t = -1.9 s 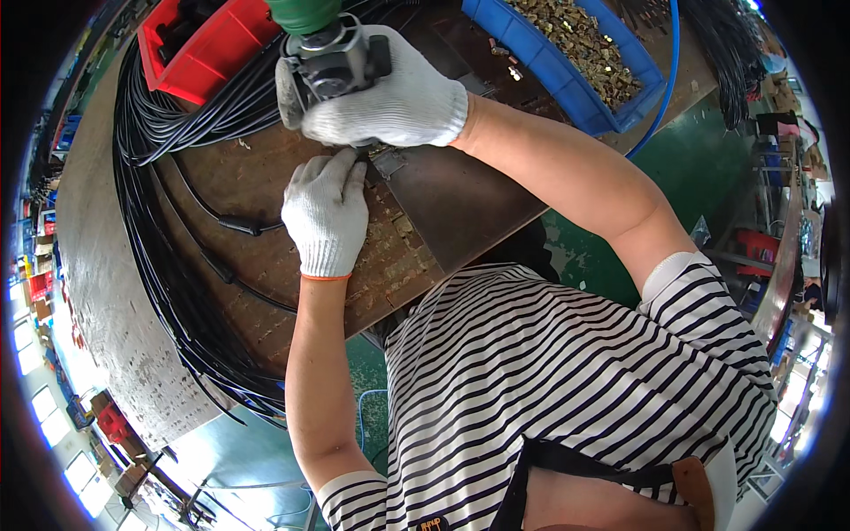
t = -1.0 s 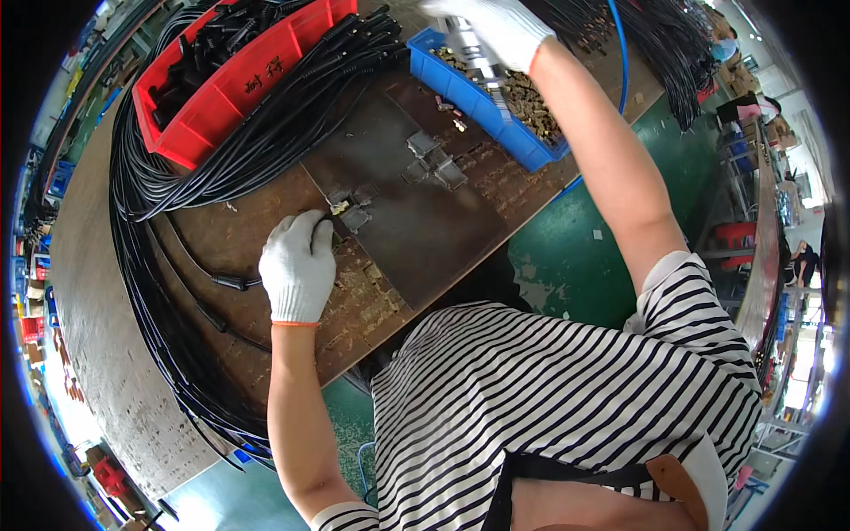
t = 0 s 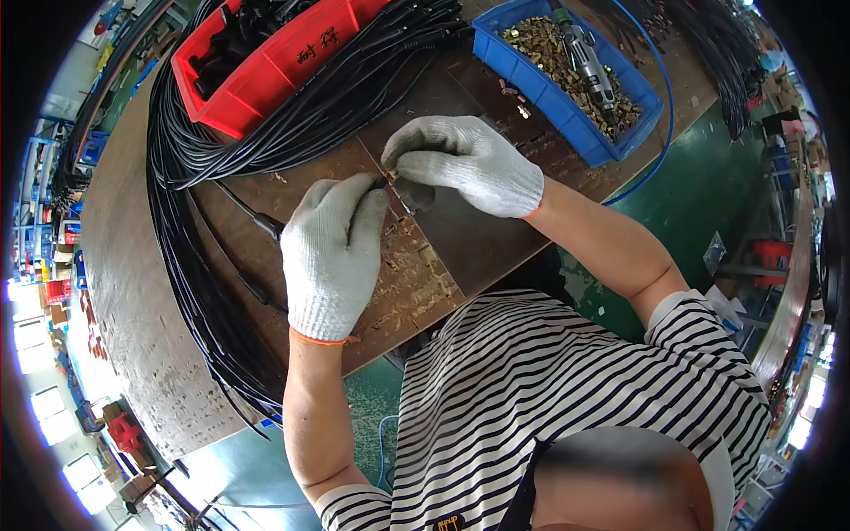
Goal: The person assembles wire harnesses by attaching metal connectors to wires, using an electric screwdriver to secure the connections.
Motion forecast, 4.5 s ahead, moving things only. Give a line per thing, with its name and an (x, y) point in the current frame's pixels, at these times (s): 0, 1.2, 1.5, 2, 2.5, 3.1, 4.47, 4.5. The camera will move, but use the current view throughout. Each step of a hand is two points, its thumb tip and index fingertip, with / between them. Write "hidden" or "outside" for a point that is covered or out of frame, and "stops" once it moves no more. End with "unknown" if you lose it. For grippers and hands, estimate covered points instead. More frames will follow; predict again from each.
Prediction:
black cable with rubber boot and brass tip: (267, 224) (302, 197) (318, 209) (304, 223) (314, 234) (321, 248) hidden hidden
left hand: (375, 198)/(369, 182) (293, 217)/(289, 179) (306, 229)/(303, 188) (306, 239)/(295, 191) (325, 251)/(310, 208) (335, 254)/(308, 224) (354, 158)/(344, 134) (354, 154)/(343, 129)
right hand: (399, 161)/(385, 164) (363, 173)/(352, 155) (348, 193)/(337, 167) (374, 261)/(356, 228) (357, 249)/(337, 218) (362, 264)/(343, 234) (344, 120)/(338, 133) (341, 116)/(336, 127)

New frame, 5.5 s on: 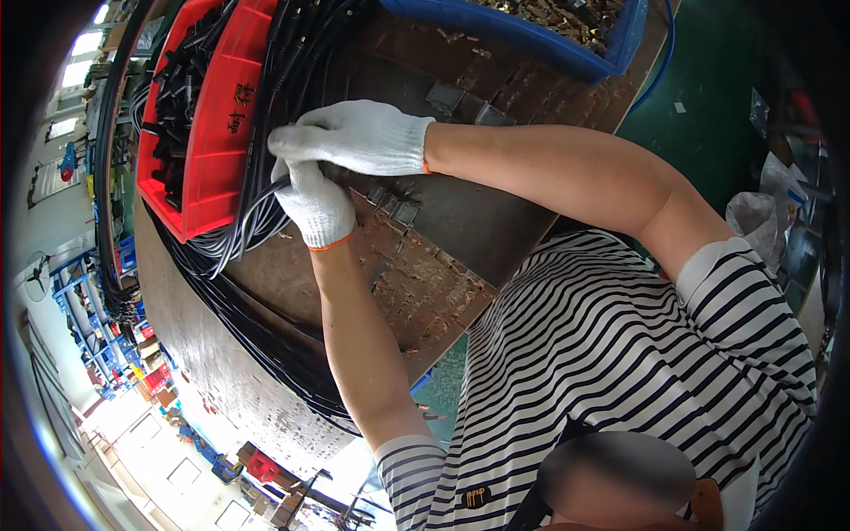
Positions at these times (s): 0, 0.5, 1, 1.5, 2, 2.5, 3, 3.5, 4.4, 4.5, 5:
black cable with rubber boot and brass tip: (279, 185) (293, 197) (338, 266) (340, 298) (348, 288) (362, 298) (367, 293) (358, 240) (354, 228) (356, 237) hidden
black cable with rubber boot: (305, 329) (305, 329) (305, 329) (305, 329) (305, 329) (305, 329) (305, 329) (305, 329) (305, 329) (305, 329) (322, 338)
left hand: (268, 140)/(312, 133) (284, 166)/(298, 153) (257, 250)/(308, 208) (283, 259)/(320, 217) (281, 264)/(318, 219) (265, 274)/(316, 207) (259, 280)/(307, 207) (290, 239)/(335, 208) (316, 243)/(351, 236) (315, 244)/(350, 230) (374, 353)/(362, 331)
right hand: (271, 146)/(292, 150) (289, 144)/(293, 143) (343, 294)/(303, 268) (343, 322)/(315, 304) (356, 320)/(315, 293) (400, 330)/(338, 311) (411, 320)/(355, 298) (374, 274)/(339, 232) (352, 228)/(342, 196) (351, 222)/(346, 201) (348, 16)/(334, 13)

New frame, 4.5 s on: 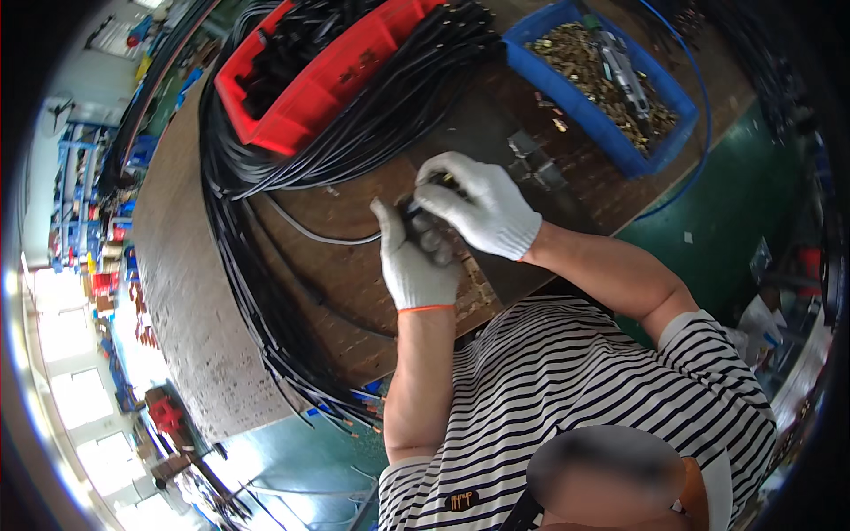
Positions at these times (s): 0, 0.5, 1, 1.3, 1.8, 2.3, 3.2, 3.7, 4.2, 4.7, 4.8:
black cable with rubber boot: (312, 291) (318, 297) (326, 234) (331, 221) (330, 241) (323, 242) (329, 245) (333, 247) (333, 236) stops
small brass connector: hidden hidden hidden hidden hidden hidden hidden (509, 90) (436, 177) (422, 186) (421, 187)
left hand: (372, 205)/(407, 207) (364, 328)/(364, 303) (390, 251)/(389, 233) (398, 224)/(399, 204) (410, 235)/(413, 215) (396, 224)/(397, 208) (403, 226)/(403, 211) (407, 229)/(412, 204) (400, 220)/(403, 192) stops
right hand: (422, 196)/(422, 180) (500, 53)/(486, 44) (467, 150)/(452, 138) (460, 222)/(444, 187) (440, 228)/(452, 217) (555, 41)/(537, 29) (542, 46)/(535, 32) (519, 86)/(505, 78) (451, 171)/(435, 165) (435, 179)/(420, 172) (434, 181)/(419, 173)

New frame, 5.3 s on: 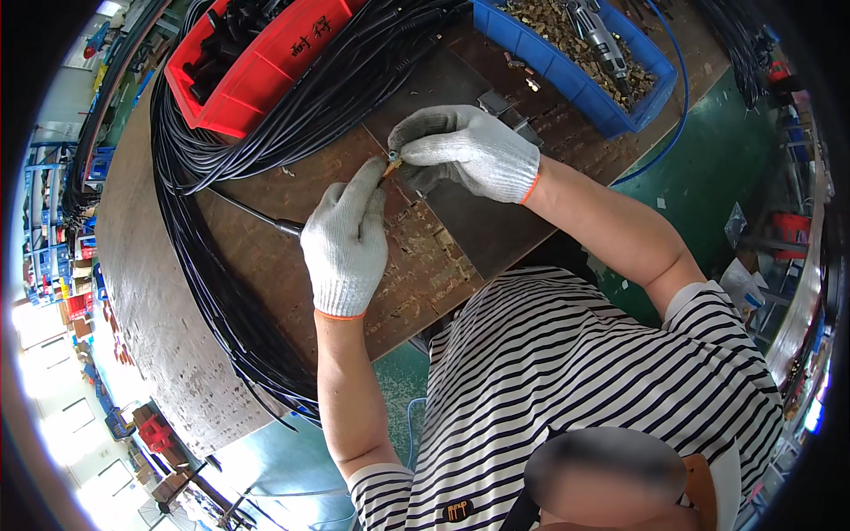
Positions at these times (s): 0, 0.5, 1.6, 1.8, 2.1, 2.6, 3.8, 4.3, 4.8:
green and silver power screwdriver: (599, 37) (599, 37) (599, 37) (599, 37) (596, 26) (643, 1) (333, 117) (348, 115) (355, 111)
small brass connector: (394, 158) (398, 172) (403, 161) (407, 172) (418, 167) (417, 167) hidden hidden hidden
left hand: (372, 196)/(375, 163) (383, 193)/(379, 178) (397, 187)/(393, 176) (391, 194)/(387, 181) (397, 190)/(393, 177) (397, 190)/(393, 178) (391, 193)/(387, 181) (391, 201)/(387, 191) (394, 192)/(388, 185)
right hand: (407, 147)/(391, 142) (410, 171)/(399, 155) (415, 161)/(413, 149) (421, 150)/(421, 138) (581, 22)/outside outside (351, 192)/(312, 168) (339, 188)/(317, 145) (340, 189)/(323, 136)

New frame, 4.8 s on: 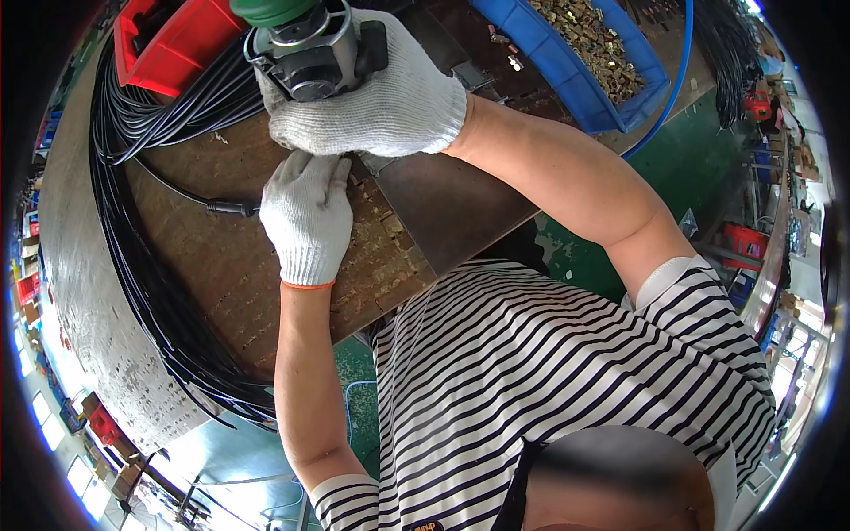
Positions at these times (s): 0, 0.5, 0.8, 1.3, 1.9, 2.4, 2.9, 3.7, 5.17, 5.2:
green and silver power screwdriver: (305, 53) (355, 8) outside outside (603, 21) stops
black cable with rubber boot: (232, 207) (234, 201) (229, 214) (195, 213) (189, 201) (194, 192) (216, 151) (222, 193) (272, 178) (272, 174)
small brass connector: hidden hidden (354, 144) (341, 140) (330, 135) (339, 121) (305, 85) (266, 211) (293, 160) (293, 156)
left hand: (339, 165)/(334, 157) (340, 156)/(337, 142) (332, 166)/(328, 150) (311, 170)/(306, 153) (306, 162)/(302, 146) (293, 169)/(282, 139) (218, 172)/(210, 132) (231, 203)/(215, 160) (262, 199)/(237, 171) (264, 196)/(238, 166)
right hand: (273, 160)/(260, 90) (282, 92)/(274, 41) outside outside (339, 126)/(323, 124) (346, 95)/(333, 105) (307, 60)/(300, 78) (281, 249)/(247, 193) (305, 171)/(291, 144) (306, 164)/(292, 138)

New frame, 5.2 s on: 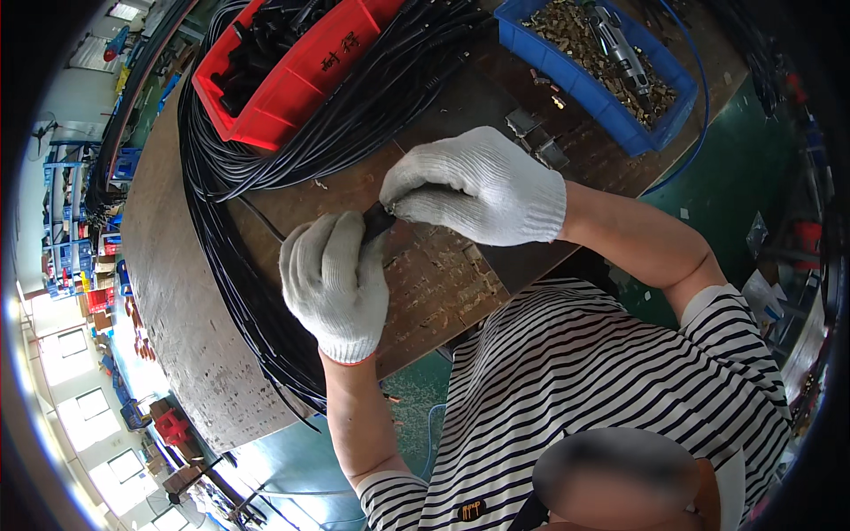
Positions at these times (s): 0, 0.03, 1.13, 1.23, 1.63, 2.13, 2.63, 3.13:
black cable with rubber boot: (376, 220) (376, 217) (344, 129) (354, 124) (368, 135) (374, 191) (369, 248) hidden
small brass connector: (390, 207) (391, 204) hidden hidden hidden (386, 191) (370, 250) hidden
left hand: (367, 235)/(348, 215) (368, 233)/(349, 212) (351, 82)/(387, 110) (368, 88)/(386, 106) (400, 104)/(408, 101) (304, 164)/(370, 145) (306, 205)/(372, 160) (465, 253)/(441, 236)
right hand: (402, 216)/(389, 197) (402, 210)/(389, 192) (397, 72)/(383, 93) (377, 87)/(375, 112) (383, 116)/(384, 115) (407, 213)/(390, 158) (383, 262)/(366, 232) (372, 105)/(348, 40)

